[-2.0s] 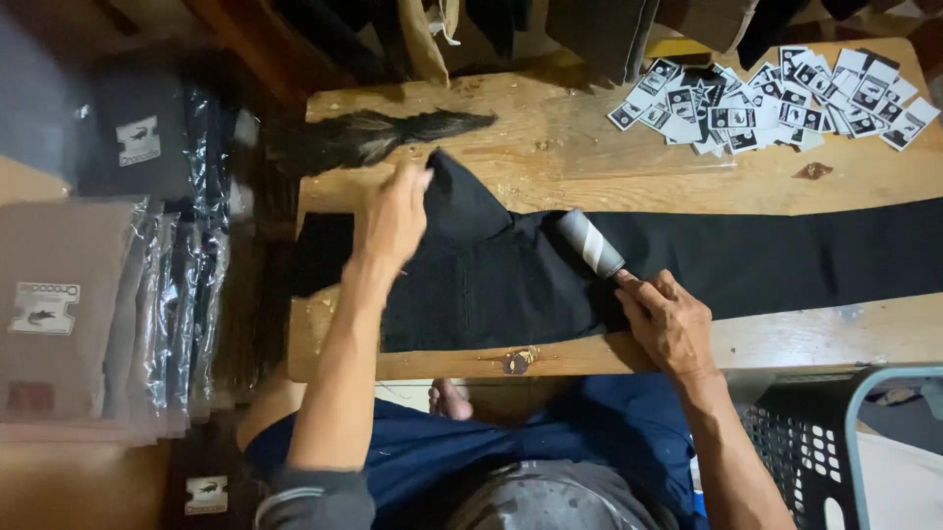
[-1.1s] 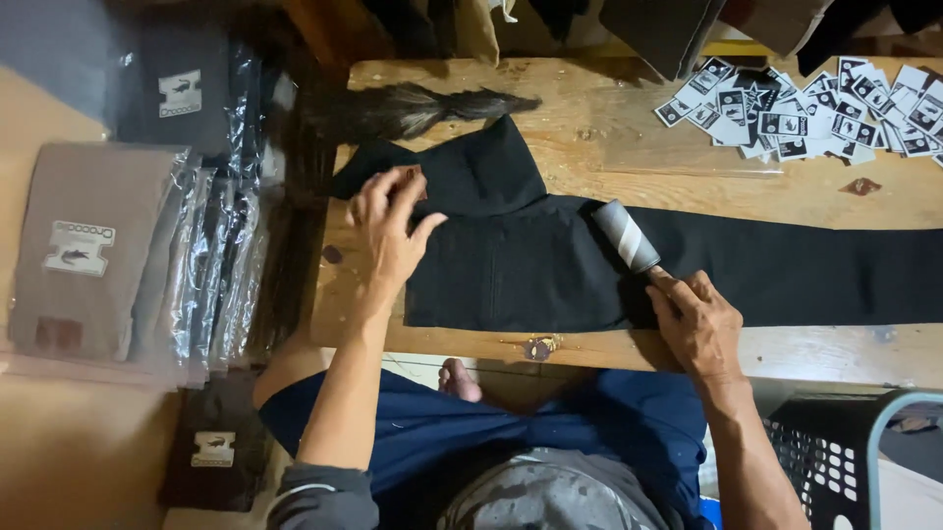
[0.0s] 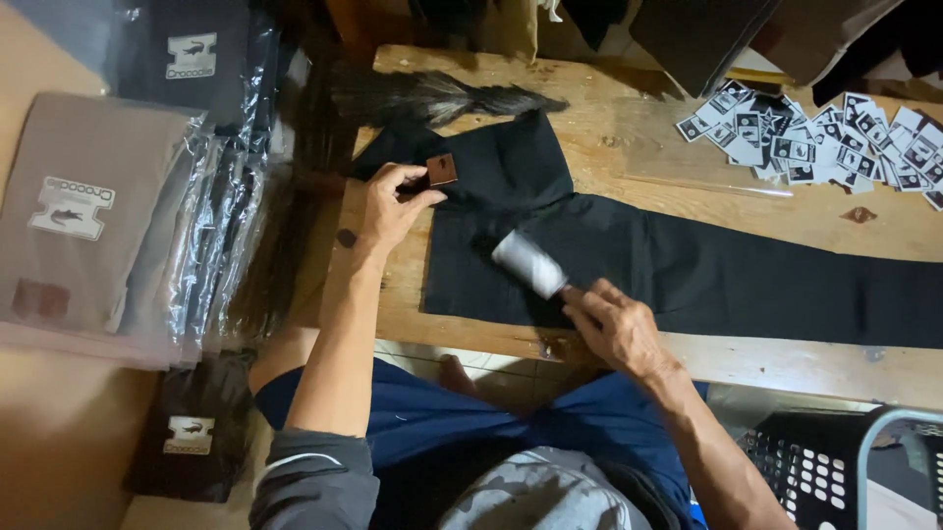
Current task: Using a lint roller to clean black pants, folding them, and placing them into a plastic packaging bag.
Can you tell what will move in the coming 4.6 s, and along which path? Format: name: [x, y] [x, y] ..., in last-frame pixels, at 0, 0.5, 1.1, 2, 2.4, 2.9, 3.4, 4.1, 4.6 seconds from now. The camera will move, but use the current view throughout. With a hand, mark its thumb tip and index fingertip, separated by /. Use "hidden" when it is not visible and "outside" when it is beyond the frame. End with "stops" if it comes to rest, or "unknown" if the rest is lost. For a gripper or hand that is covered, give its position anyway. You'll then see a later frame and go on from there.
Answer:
lint roller with gray handle: [538, 271] [522, 258] [483, 268] [469, 317] [523, 254] [587, 245] [614, 242] [553, 270] [524, 278]
left hand: [446, 195]/[427, 170] [445, 196]/[426, 172] [439, 191]/[426, 171] [441, 189]/[426, 170] [449, 214]/[423, 171] stops
right hand: [558, 305]/[566, 306] [547, 291]/[554, 287] [517, 282]/[514, 270] [508, 323]/[500, 317] [540, 302]/[542, 293] [591, 294]/[600, 291] [618, 288]/[625, 281] [561, 315]/[565, 311] [542, 321]/[543, 314]

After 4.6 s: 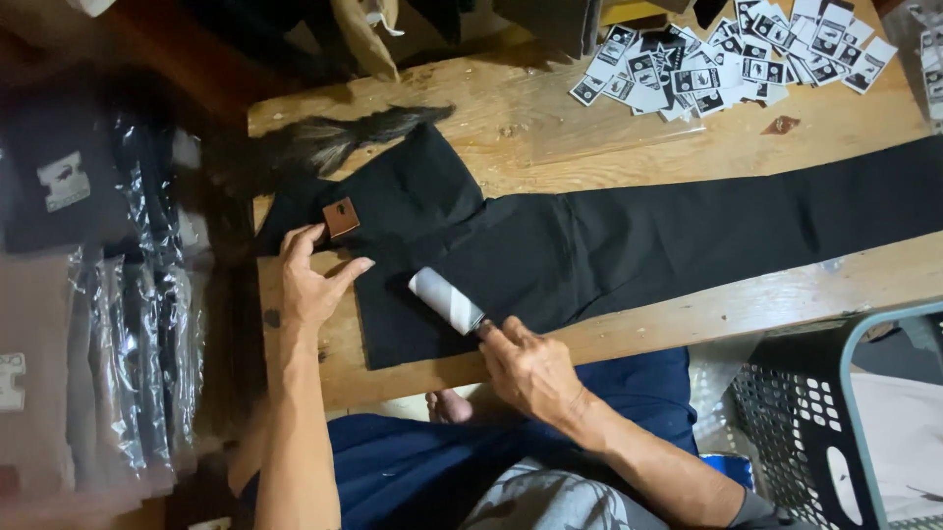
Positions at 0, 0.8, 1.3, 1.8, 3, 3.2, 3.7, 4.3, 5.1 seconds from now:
lint roller with gray handle: [454, 308] [553, 236] [584, 238] [539, 287] [523, 285] [462, 344] [422, 269] [387, 286] [495, 247]
left hand: [370, 264]/[325, 229] [371, 263]/[325, 226] [370, 263]/[325, 226] [369, 264]/[324, 228] [367, 264]/[322, 227] [364, 263]/[321, 229] [359, 263]/[321, 230] [321, 243]/[330, 232] [374, 274]/[327, 235]
right hand: [484, 346]/[485, 337] [558, 291]/[567, 279] [596, 283]/[600, 275] [580, 333]/[572, 320] [551, 324]/[560, 321] [507, 350]/[517, 353] [457, 297]/[464, 287] [426, 302]/[429, 293] [526, 284]/[544, 282]

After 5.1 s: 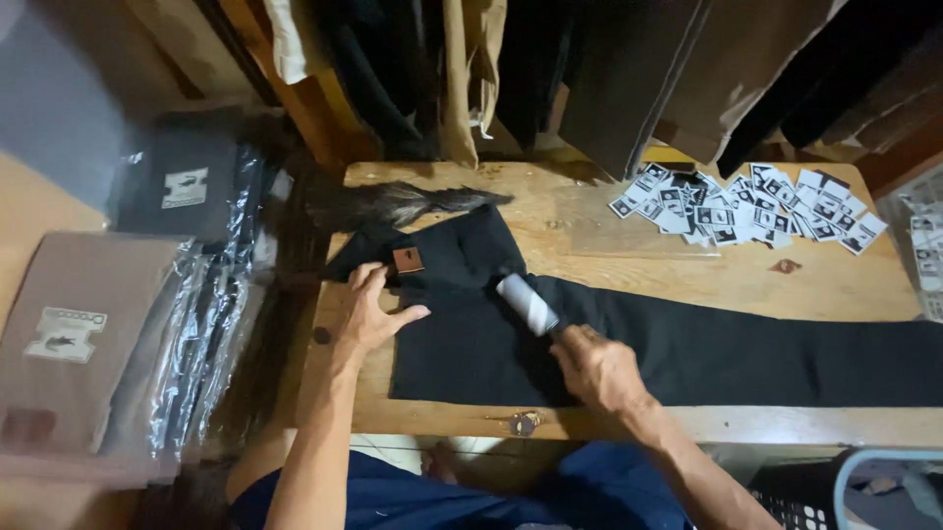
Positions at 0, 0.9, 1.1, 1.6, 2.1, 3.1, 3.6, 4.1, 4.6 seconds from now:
black pants: [604, 336] [628, 341] [630, 347] [612, 352] [614, 350] stops
lint roller with gray handle: [533, 311] [574, 332] [594, 354] [551, 408] [690, 325] [549, 174] stops
left hand: [424, 313]/[392, 272] [515, 327]/[503, 275] [515, 330]/[501, 277] [513, 329]/[499, 279] [511, 331]/[496, 278] [513, 321]/[494, 274] [511, 322]/[493, 274] [508, 332]/[490, 280] [417, 248]/[372, 242]
right hand: [555, 349]/[572, 351] [597, 376]/[600, 383] [623, 403]/[622, 403] [587, 461]/[578, 437] [700, 371]/[710, 363] [546, 125]/[563, 88] [553, 139]/[573, 131] [555, 202]/[583, 180] [555, 314]/[563, 280]

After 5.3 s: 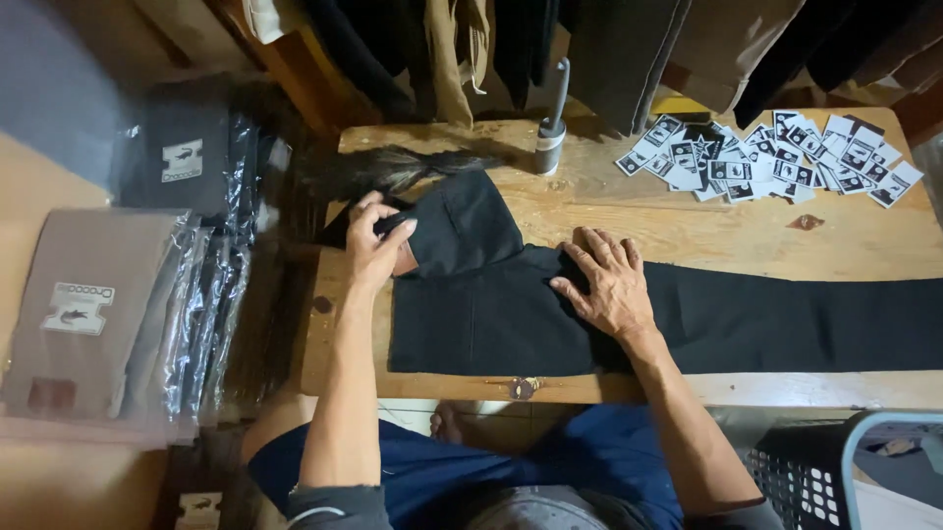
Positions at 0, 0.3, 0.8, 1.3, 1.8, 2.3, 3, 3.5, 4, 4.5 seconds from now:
black pants: [604, 314] [604, 316] [608, 317] [604, 315] [598, 312] [631, 320] [662, 324] [652, 323] [607, 314] [609, 313]
left hand: [413, 223]/[398, 217] [430, 301]/[401, 266] [423, 348]/[429, 350] [455, 373]/[432, 354] [456, 372]/[439, 347] [439, 358]/[443, 335] [420, 342]/[389, 320] [402, 334]/[388, 324] [398, 310]/[391, 282] [450, 311]/[435, 269]
right hand: [550, 280]/[562, 242] [551, 282]/[563, 242] [552, 283]/[566, 245] [520, 256]/[529, 241] [434, 219]/[433, 201] [601, 357]/[617, 346] [710, 291]/[742, 258] [750, 339]/[785, 329] [698, 311]/[704, 289] [667, 304]/[695, 276]

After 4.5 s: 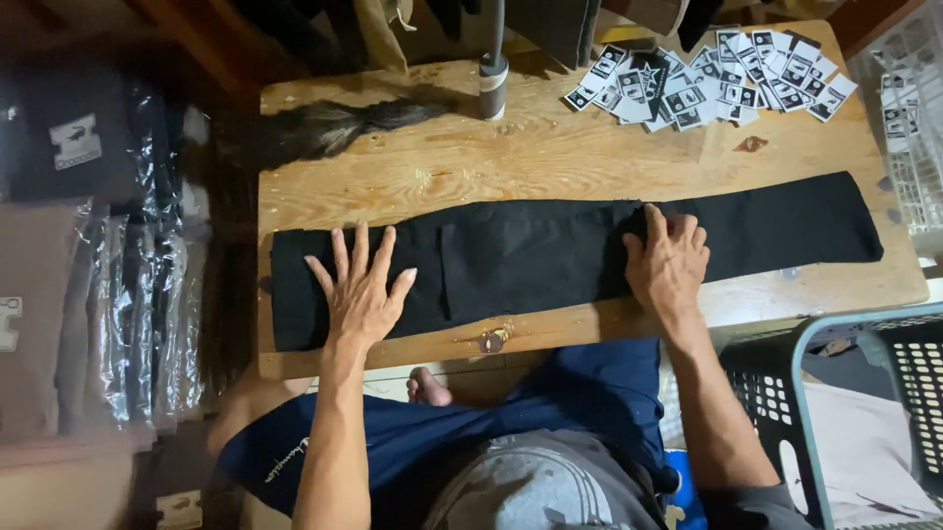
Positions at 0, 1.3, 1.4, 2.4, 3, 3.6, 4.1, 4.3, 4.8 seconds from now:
black pants: [572, 255] [574, 250] [571, 254] [556, 261] [556, 264] [559, 255] [547, 260] [550, 259] [568, 256]
left hand: [410, 273]/[388, 230] [432, 293]/[394, 231] [431, 291]/[393, 231] [389, 276]/[378, 237] [394, 270]/[380, 234] [395, 271]/[374, 232] [391, 270]/[370, 232] [391, 273]/[371, 232] [575, 256]/[544, 202]
right hand: [627, 239]/[652, 208] [503, 269]/[504, 273] [548, 246]/[548, 250] [873, 259]/[888, 229] [548, 296]/[554, 232] [807, 208]/[894, 193] [838, 200]/[900, 206] [721, 217]/[742, 182] [720, 204]/[766, 181]

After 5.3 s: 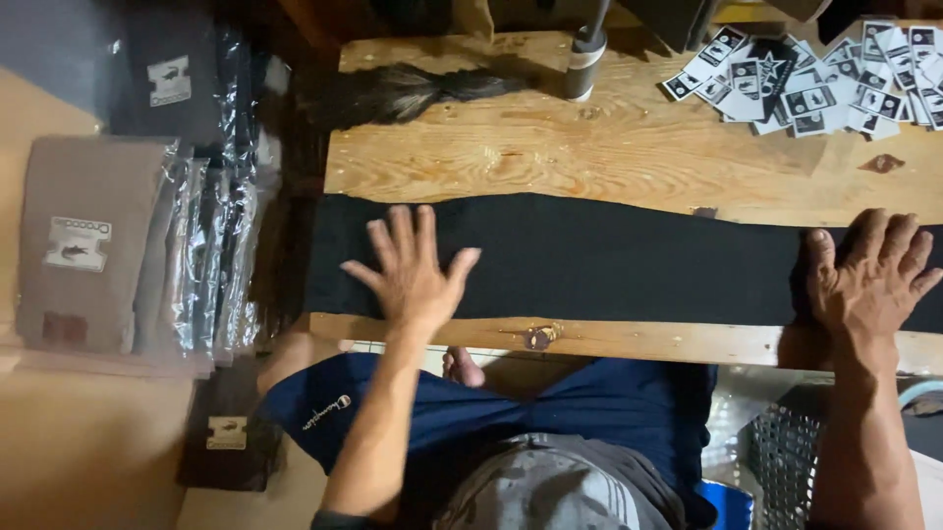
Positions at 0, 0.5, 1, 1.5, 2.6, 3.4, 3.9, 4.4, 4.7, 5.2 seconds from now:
black pants: [626, 262] [609, 266] [605, 264] [657, 273] [557, 259] [573, 260] [608, 258] [607, 257] [602, 257] [600, 262]
left hand: [472, 249]/[423, 207] [455, 262]/[423, 215] [398, 238]/[345, 207] [441, 247]/[390, 210] [523, 230]/[516, 229] [458, 258]/[443, 244] [486, 262]/[468, 257] [485, 265]/[465, 261] [483, 260]/[473, 241] [478, 265]/[466, 258]
right hand: [820, 228]/[886, 209] [670, 267]/[702, 218] outside outside [567, 345]/[576, 315] [657, 335]/[686, 298] [681, 327]/[703, 331] [703, 327]/[723, 330] [657, 309]/[677, 304] [588, 278]/[612, 222]

